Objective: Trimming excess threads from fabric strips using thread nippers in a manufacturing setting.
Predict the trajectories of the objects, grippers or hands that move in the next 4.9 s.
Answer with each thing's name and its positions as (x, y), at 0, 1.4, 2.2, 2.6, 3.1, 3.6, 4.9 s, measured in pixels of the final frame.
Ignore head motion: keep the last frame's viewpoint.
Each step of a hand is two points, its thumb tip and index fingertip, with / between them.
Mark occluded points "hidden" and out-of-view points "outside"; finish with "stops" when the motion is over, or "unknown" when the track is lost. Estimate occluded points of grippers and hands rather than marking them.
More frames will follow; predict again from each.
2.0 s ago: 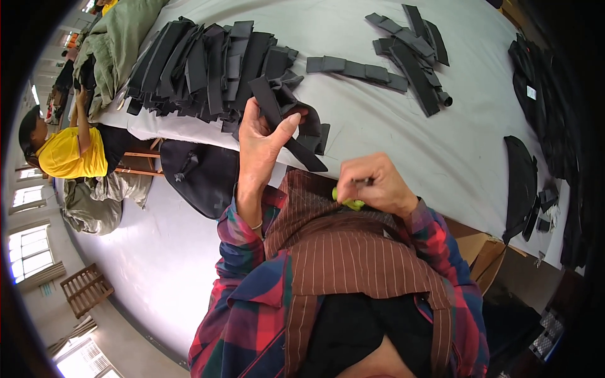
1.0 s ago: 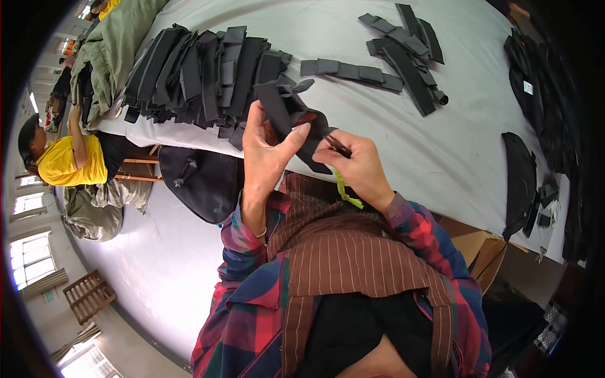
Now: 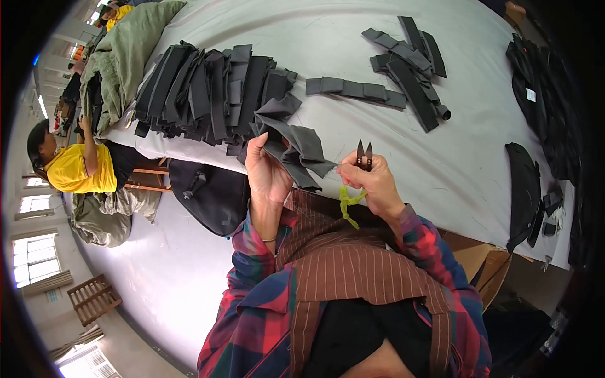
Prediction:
thread nippers with yellow-green ribbon: (364, 158) (377, 156) (396, 126) (387, 126) (382, 138) (391, 128) (387, 134)
dark grey fabric strip: (288, 146) (271, 113) stops
dark grey fabric strip: (355, 90) (375, 95) (371, 149) (367, 150) (365, 149) (367, 150) (343, 102)
left hand: (260, 133)/(277, 122) (337, 108)/(344, 87) (338, 154)/(343, 149) (339, 153)/(343, 148) (333, 146)/(347, 151) (336, 148)/(346, 152) (345, 141)/(347, 108)
right hand: (341, 170)/(342, 175) (377, 160)/(375, 151) (397, 130)/(397, 128) (384, 128)/(383, 128) (383, 138)/(383, 135) (389, 127)/(389, 127) (372, 141)/(369, 144)

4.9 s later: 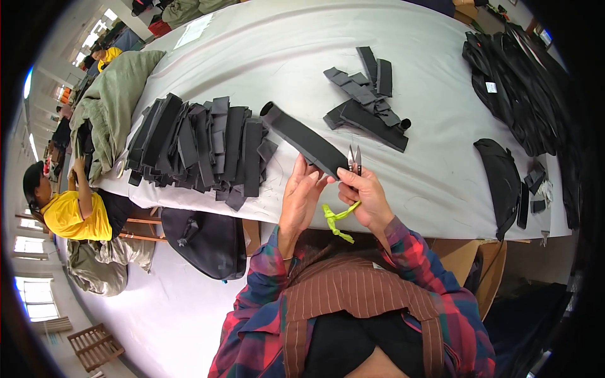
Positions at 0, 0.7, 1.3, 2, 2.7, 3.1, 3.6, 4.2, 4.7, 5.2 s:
thread nippers with yellow-green ribbon: (354, 162) (342, 181) (340, 174) (338, 168) (335, 161) (348, 159) (334, 168) (334, 170) (341, 149) (343, 151)
dark grey fabric strip: (307, 142) (274, 157) (260, 164) (265, 176) (263, 175) (271, 167) (285, 158) (304, 160) (323, 171) (325, 172)
left hand: (318, 175)/(316, 146) (271, 165)/(276, 143) (301, 178)/(253, 144) (292, 172)/(276, 150) (293, 174)/(278, 149) (303, 184)/(283, 144) (302, 184)/(287, 143) (302, 184)/(309, 157) (320, 196)/(331, 169) (324, 196)/(336, 173)
right hand: (342, 171)/(340, 174) (332, 190)/(329, 174) (335, 176)/(331, 161) (362, 150)/(356, 131) (340, 165)/(337, 157) (347, 164)/(341, 149) (344, 172)/(335, 162) (345, 174)/(336, 165) (348, 154)/(343, 139) (348, 156)/(344, 144)

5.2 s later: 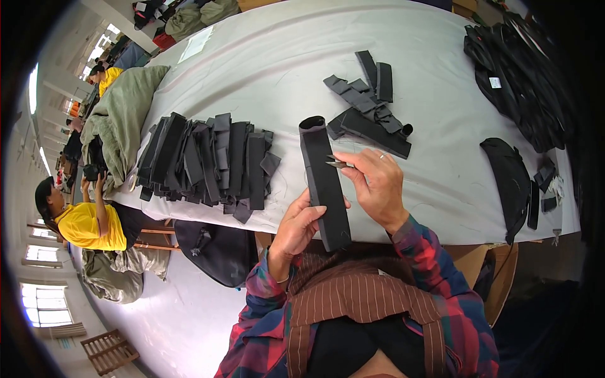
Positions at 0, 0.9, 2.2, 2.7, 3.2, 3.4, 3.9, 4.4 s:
thread nippers with yellow-green ribbon: (340, 163) (363, 156) (358, 187) (364, 173) (367, 165) (361, 169) (347, 182) (338, 195)
dark grey fabric strip: (324, 184) (325, 188) (296, 164) (332, 199) (333, 195) (325, 193) (314, 184) (318, 195)
left hand: (323, 208)/(335, 185) (305, 187)/(326, 188) (306, 176)/(308, 169) (339, 211)/(342, 199) (323, 216)/(327, 205) (318, 206)/(320, 198) (308, 187)/(309, 178) (313, 198)/(316, 191)
right hand: (346, 168)/(341, 157) (351, 159)/(359, 128) (338, 194)/(337, 174) (349, 180)/(347, 174) (345, 177)/(355, 185) (342, 176)/(342, 167) (347, 187)/(343, 176) (347, 197)/(342, 190)

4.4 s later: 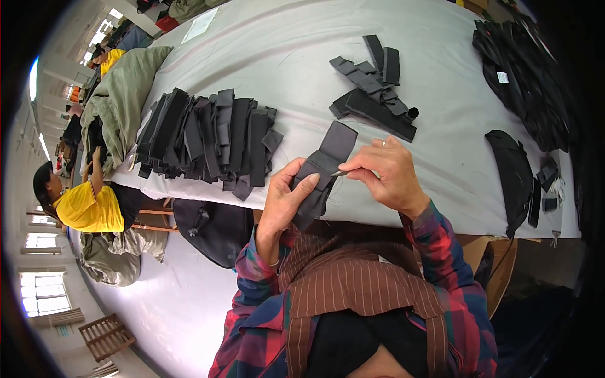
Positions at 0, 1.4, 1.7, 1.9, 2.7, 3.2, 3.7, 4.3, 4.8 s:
thread nippers with yellow-green ribbon: (342, 172) (348, 166) (354, 164) (342, 168) (342, 172) (341, 193) (350, 169) (350, 181) (367, 170)
dark grey fabric strip: (321, 172) (308, 163) (309, 164) (300, 150) (303, 153) (318, 163) (315, 151) (303, 154) (304, 152)
left hand: (317, 174)/(320, 168) (309, 169)/(306, 166) (312, 171)/(309, 171) (309, 170)/(306, 170) (308, 168)/(304, 169) (307, 170)/(303, 149) (323, 169)/(324, 160) (319, 171)/(314, 157) (316, 169)/(313, 153)
right hand: (351, 175)/(347, 168) (343, 174)/(341, 158) (350, 170)/(347, 157) (340, 173)/(336, 161) (339, 179)/(333, 161) (339, 194)/(333, 186) (338, 172)/(340, 165) (350, 187)/(348, 176) (362, 175)/(360, 165)

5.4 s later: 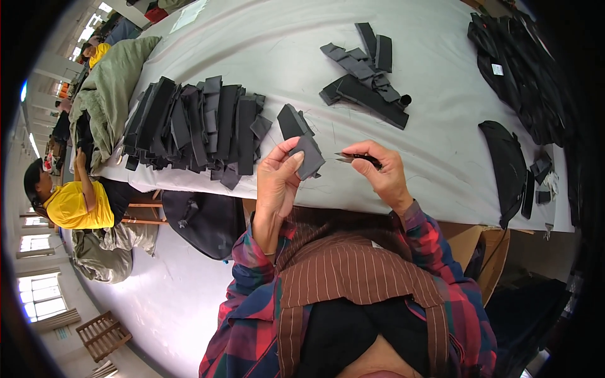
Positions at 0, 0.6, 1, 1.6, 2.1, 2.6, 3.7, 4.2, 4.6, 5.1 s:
thread nippers with yellow-green ribbon: (357, 159) (351, 156) (360, 136) (356, 135) (339, 151) (343, 158) (330, 177) (316, 190) (309, 195) (322, 192)
dark grey fabric strip: (302, 142) (310, 149) (334, 191) (319, 196) (319, 195) (318, 194) (320, 204) (318, 211) (319, 212) (322, 214)
left hand: (299, 155)/(300, 140) (300, 155)/(304, 142) (310, 160)/(317, 140) (311, 156)/(326, 157) (309, 155)/(324, 156) (301, 156)/(309, 143) (293, 159)/(313, 161) (299, 162)/(309, 155) (308, 163)/(311, 162) (306, 163)/(310, 168)
right hand: (352, 162)/(346, 154) (341, 161)/(341, 148) (340, 140)/(344, 149) (342, 141)/(343, 130) (344, 154)/(342, 145) (334, 172)/(333, 151) (335, 181)/(333, 172) (316, 196)/(317, 186) (314, 198)/(315, 189) (316, 198)/(312, 181)

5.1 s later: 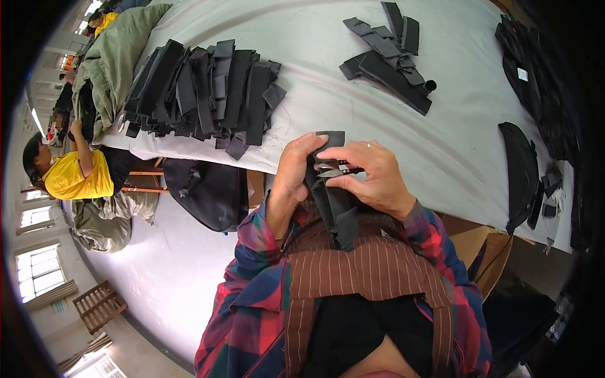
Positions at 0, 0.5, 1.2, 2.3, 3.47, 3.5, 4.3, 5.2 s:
thread nippers with yellow-green ribbon: (337, 170) (353, 158) (343, 163) (387, 128) (367, 123) (370, 122) (354, 175) (374, 132)
dark grey fabric strip: (334, 194) (339, 192) (342, 192) (352, 175) (332, 146) (332, 144) (330, 123) (326, 114)
left hand: (321, 138)/(326, 144) (330, 135)/(335, 145) (330, 134)/(339, 139) (342, 169)/(353, 158) (332, 162)/(345, 127) (333, 162)/(346, 127) (308, 126)/(319, 114) (321, 136)/(319, 108)
right hand: (331, 177)/(328, 157) (344, 156)/(349, 156) (345, 168)/(338, 149) (368, 137)/(369, 137) (351, 152)/(350, 135) (353, 149)/(352, 136) (350, 170)/(345, 167) (371, 136)/(369, 125)

